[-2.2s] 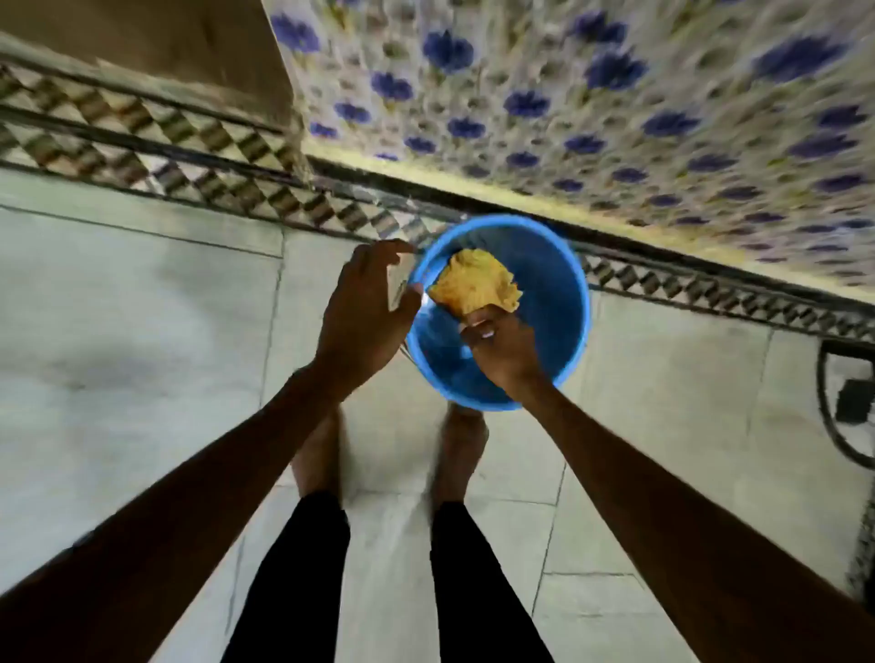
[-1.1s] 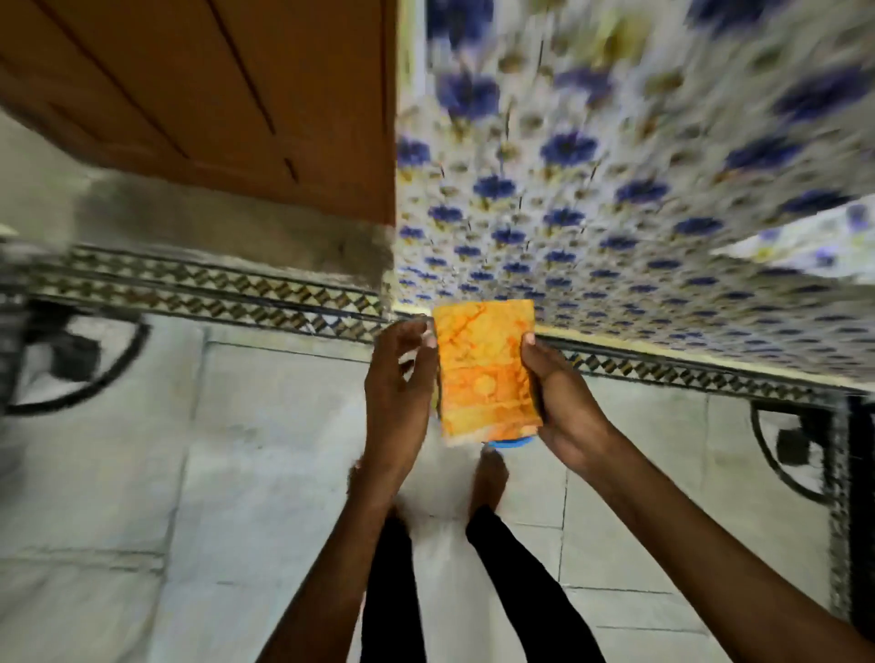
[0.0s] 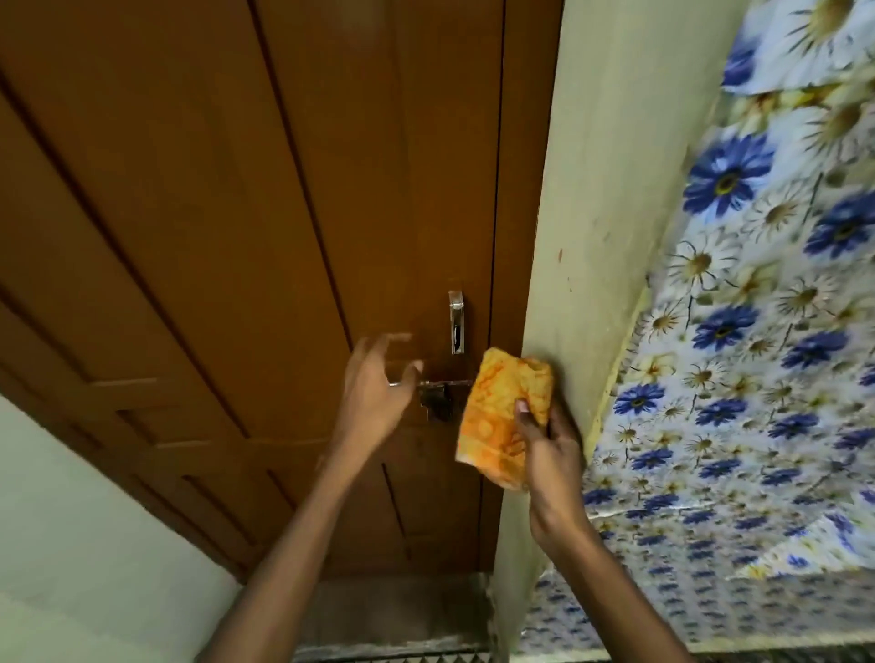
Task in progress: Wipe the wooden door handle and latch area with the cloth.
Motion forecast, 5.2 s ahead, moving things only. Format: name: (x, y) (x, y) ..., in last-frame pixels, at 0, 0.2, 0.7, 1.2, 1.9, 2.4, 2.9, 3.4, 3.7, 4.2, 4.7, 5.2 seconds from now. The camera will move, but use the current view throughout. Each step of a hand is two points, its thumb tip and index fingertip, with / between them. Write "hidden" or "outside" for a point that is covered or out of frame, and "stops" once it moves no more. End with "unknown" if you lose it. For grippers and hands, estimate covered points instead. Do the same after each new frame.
yellow-orange cloth: (502, 416) (506, 347) (465, 311) (459, 293) (465, 334) (467, 352) (475, 343) (460, 348) (470, 343) (463, 350) stops
left hand: (418, 364)/(408, 334) (407, 316)/(398, 260) (403, 280)/(393, 236) stops
right hand: (517, 400)/(533, 377) (523, 335)/(544, 309) (458, 354)/(459, 308) (453, 322)/(450, 291) (476, 330)/(491, 311) (471, 356)/(473, 328) (493, 322)/(508, 310) (458, 323)/(473, 305) (473, 315)/(477, 294) (467, 330)/(471, 311) (481, 337)/(478, 315) (474, 349)/(475, 328)

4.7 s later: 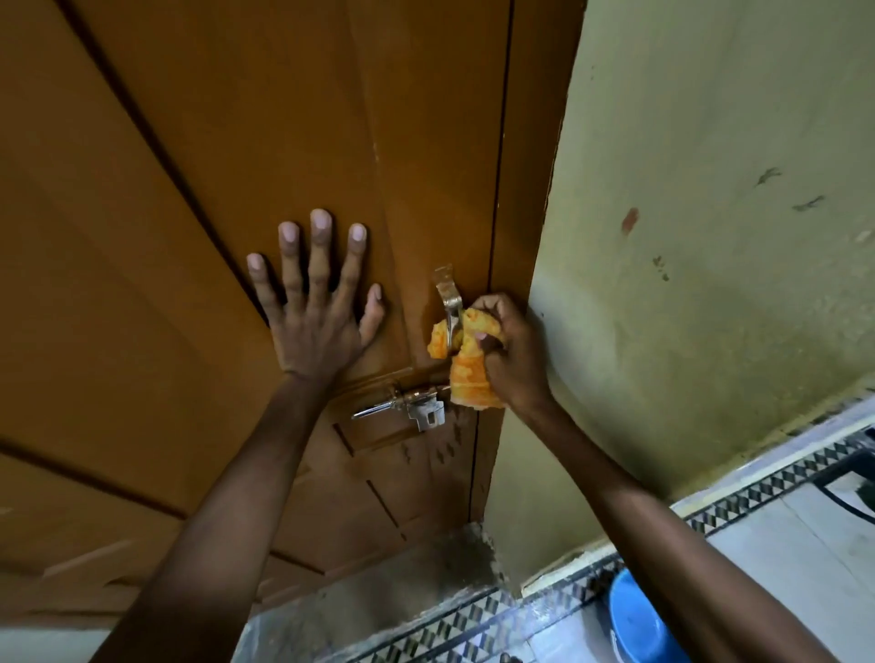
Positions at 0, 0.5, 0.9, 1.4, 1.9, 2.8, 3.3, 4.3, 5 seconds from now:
yellow-orange cloth: (470, 358) (473, 357) (488, 345) (460, 354) (460, 369) (437, 384) (482, 455) (472, 371) (448, 381)
left hand: (372, 279)/(344, 227) (371, 278)/(344, 228) (374, 277)/(346, 226) (371, 279)/(346, 226) (370, 282)/(346, 226) (373, 281)/(344, 229) (373, 280)/(344, 228) (370, 277)/(349, 227) (347, 303)/(340, 245)
right hand: (484, 332)/(474, 303) (478, 348)/(473, 321) (500, 358)/(506, 317) (439, 384)/(429, 352) (454, 418)/(439, 390) (459, 358)/(453, 364) (506, 415)/(502, 395) (454, 427)/(453, 384) (453, 419)/(444, 382)

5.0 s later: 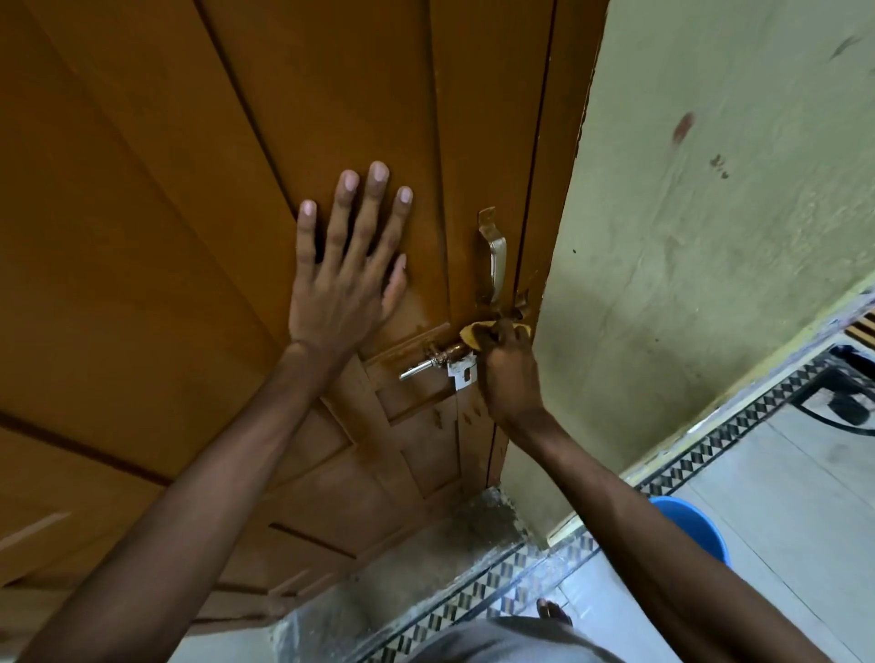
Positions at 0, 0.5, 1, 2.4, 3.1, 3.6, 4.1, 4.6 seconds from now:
yellow-orange cloth: (484, 332) (468, 343) (467, 343) (459, 377) (428, 367) (425, 367) (404, 429) (358, 421)
right hand: (493, 368)/(480, 334) (466, 356)/(462, 341) (466, 361)/(463, 341) (460, 358)/(456, 350) (416, 391)/(405, 370) (407, 382)/(405, 358) (404, 399)/(399, 377) (397, 398)/(406, 386)

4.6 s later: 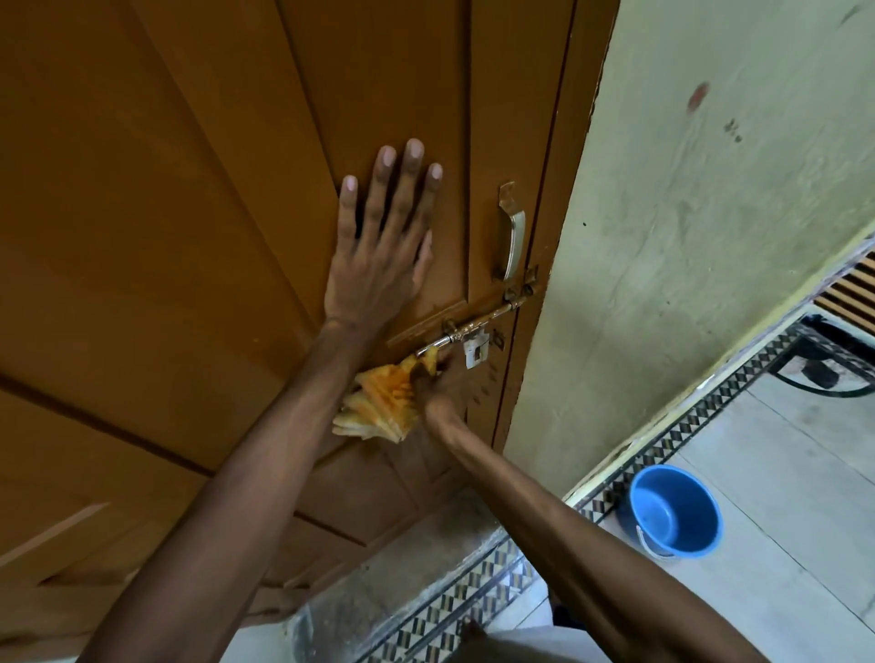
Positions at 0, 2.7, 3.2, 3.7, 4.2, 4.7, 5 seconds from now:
yellow-orange cloth: (386, 398) hidden hidden (460, 367) (514, 386) (534, 356) (541, 362)
metal door latch with hasp: (474, 343) (474, 343) (474, 343) (474, 343) (474, 343) (485, 344) (492, 344)
left hand: (430, 230)/(434, 170) (434, 343)/(430, 331) (435, 344)/(431, 334) (435, 348)/(429, 338) (431, 346)/(422, 339) (427, 351)/(422, 349) (429, 355)/(423, 356)

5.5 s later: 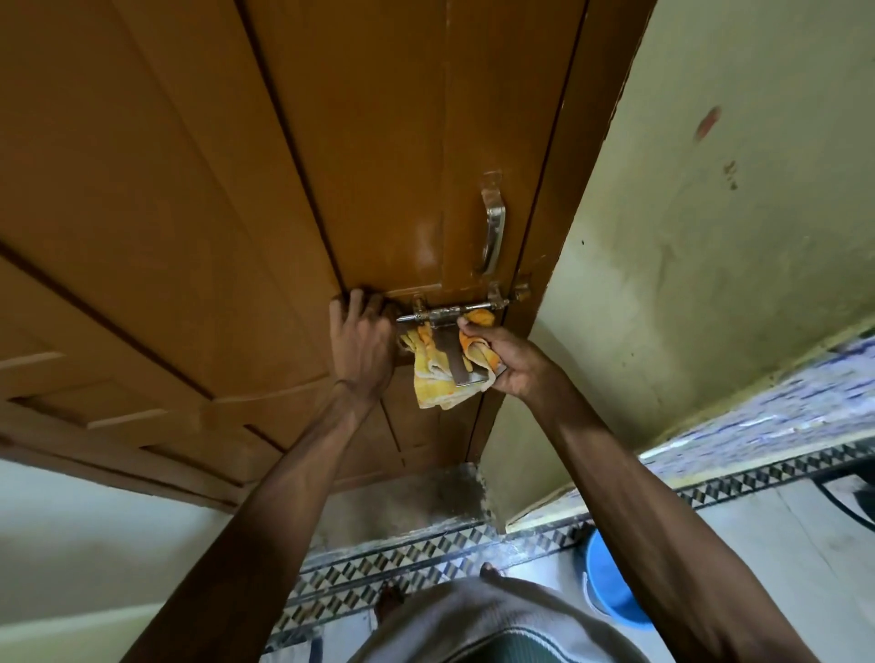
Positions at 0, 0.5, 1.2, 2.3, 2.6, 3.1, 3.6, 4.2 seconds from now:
yellow-orange cloth: (451, 369) (461, 368) (462, 334) (436, 325) (459, 328) (460, 312) (439, 316) (423, 352)
metal door latch with hasp: (450, 339) (450, 342) (455, 360) (422, 317) (447, 344) (441, 345) (427, 332) (437, 324)
left hand: (377, 332)/(381, 324) (377, 329)/(378, 325) (377, 329)/(379, 324) (376, 340)/(375, 328) (377, 342)/(378, 325) (380, 349)/(377, 326) (379, 342)/(376, 324) (358, 341)/(380, 310)
right hand: (454, 326)/(445, 336) (459, 327)/(457, 334) (480, 357)/(469, 308) (437, 339)/(438, 314) (464, 338)/(465, 308) (458, 329)/(459, 303) (432, 325)/(436, 309) (425, 344)/(444, 321)

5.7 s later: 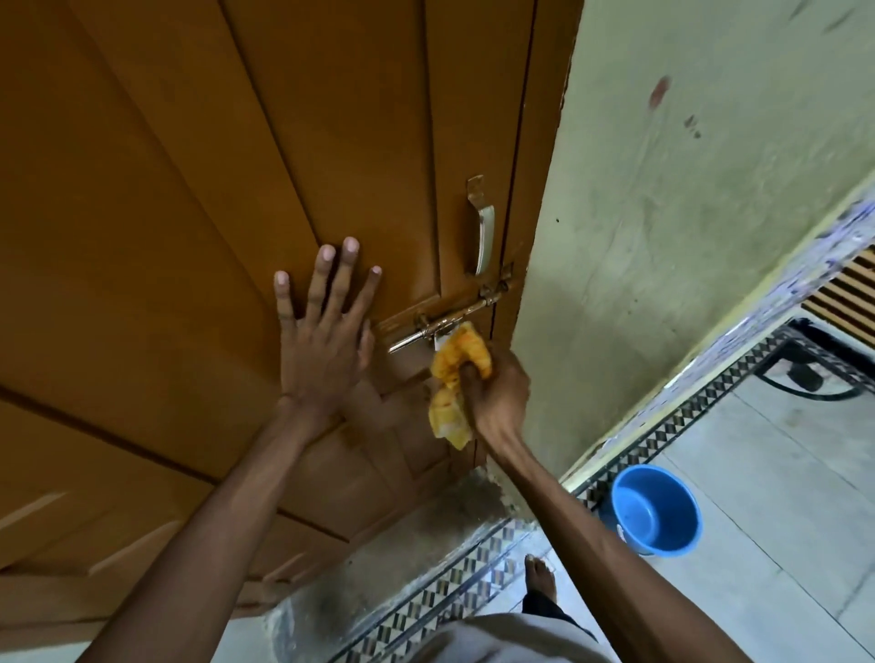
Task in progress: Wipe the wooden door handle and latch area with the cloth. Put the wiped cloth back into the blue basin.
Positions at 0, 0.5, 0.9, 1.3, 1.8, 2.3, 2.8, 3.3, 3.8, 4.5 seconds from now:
yellow-orange cloth: (454, 380) (473, 331) (467, 349) (526, 276) (491, 254) (523, 334) (768, 550) outside (760, 496) (687, 514)
left hand: (365, 313)/(370, 258) (420, 336)/(417, 280) (420, 337)/(416, 281) (429, 301)/(414, 254) (393, 275)/(416, 195) (436, 312)/(427, 250) (714, 496)/(705, 506) (844, 478)/(827, 461) (763, 480)/(734, 477) (671, 500)/(667, 496)
right hand: (470, 364)/(467, 355) (500, 297)/(507, 298) (482, 315)/(485, 313) (530, 243)/(533, 246) (483, 238)/(495, 229) (509, 301)/(518, 284) (783, 543)/(737, 505) (861, 440)/(831, 465) (753, 472)/(720, 489) (681, 496)/(673, 510)

